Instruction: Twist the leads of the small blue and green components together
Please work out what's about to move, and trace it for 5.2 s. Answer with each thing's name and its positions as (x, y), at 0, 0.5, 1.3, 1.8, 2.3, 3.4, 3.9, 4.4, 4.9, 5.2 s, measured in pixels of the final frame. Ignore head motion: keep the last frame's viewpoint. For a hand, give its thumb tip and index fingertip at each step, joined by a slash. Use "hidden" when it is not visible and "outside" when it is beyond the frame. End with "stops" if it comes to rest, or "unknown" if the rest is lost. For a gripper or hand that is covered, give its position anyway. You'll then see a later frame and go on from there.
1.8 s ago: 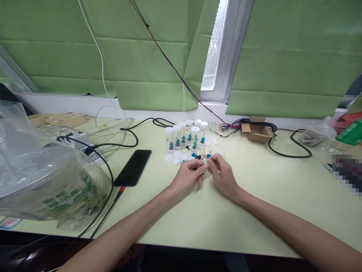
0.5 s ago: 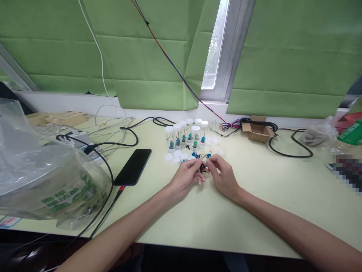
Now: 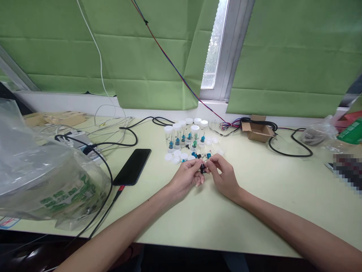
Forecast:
left hand: (207, 159)/(206, 168) (206, 161)/(207, 170) (201, 163)/(206, 171) (202, 163)/(205, 172) (200, 159)/(203, 170) stops
right hand: (209, 162)/(208, 167) (206, 164)/(205, 168) (204, 165)/(203, 170) (204, 165)/(204, 170) (212, 160)/(209, 162) (207, 165)/(202, 163) (207, 166)/(206, 168) stops

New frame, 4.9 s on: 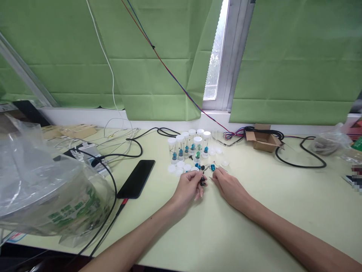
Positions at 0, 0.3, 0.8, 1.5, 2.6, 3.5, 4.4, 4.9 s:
right hand: (214, 177)/(215, 182) (213, 177)/(213, 183) (212, 179)/(210, 180) (213, 175)/(213, 168) (218, 176)/(213, 174) (218, 182)/(210, 182) (216, 182)/(207, 185) (217, 183)/(208, 186)

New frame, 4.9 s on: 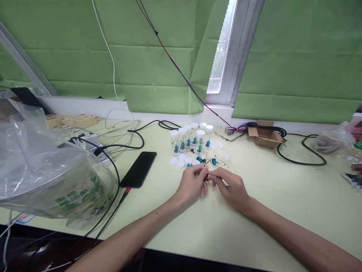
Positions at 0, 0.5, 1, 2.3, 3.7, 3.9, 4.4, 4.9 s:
right hand: (217, 175)/(209, 178) (217, 175)/(210, 179) (214, 176)/(211, 181) (214, 175)/(211, 170) (217, 175)/(212, 172) (216, 175)/(214, 175) (217, 175)/(216, 179) (216, 175)/(215, 179)

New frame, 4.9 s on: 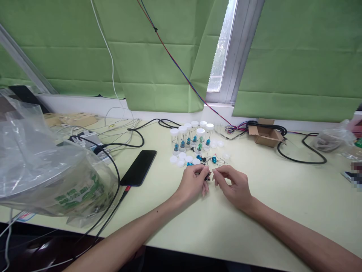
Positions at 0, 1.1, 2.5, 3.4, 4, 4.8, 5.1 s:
right hand: (216, 173)/(215, 177) (215, 173)/(208, 175) (211, 175)/(214, 180) (212, 175)/(206, 176) (212, 174)/(204, 179) (212, 176)/(207, 181) (211, 176)/(207, 180)

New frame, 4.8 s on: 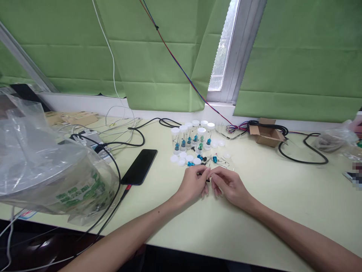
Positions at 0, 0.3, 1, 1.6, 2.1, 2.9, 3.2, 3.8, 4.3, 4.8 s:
right hand: (213, 176)/(208, 180) (212, 176)/(208, 179) (212, 174)/(210, 179) (214, 172)/(215, 182) (215, 172)/(215, 180) (216, 170)/(210, 174) (216, 172)/(211, 180) (216, 173)/(211, 176) (213, 174)/(212, 176) (213, 174)/(217, 180)

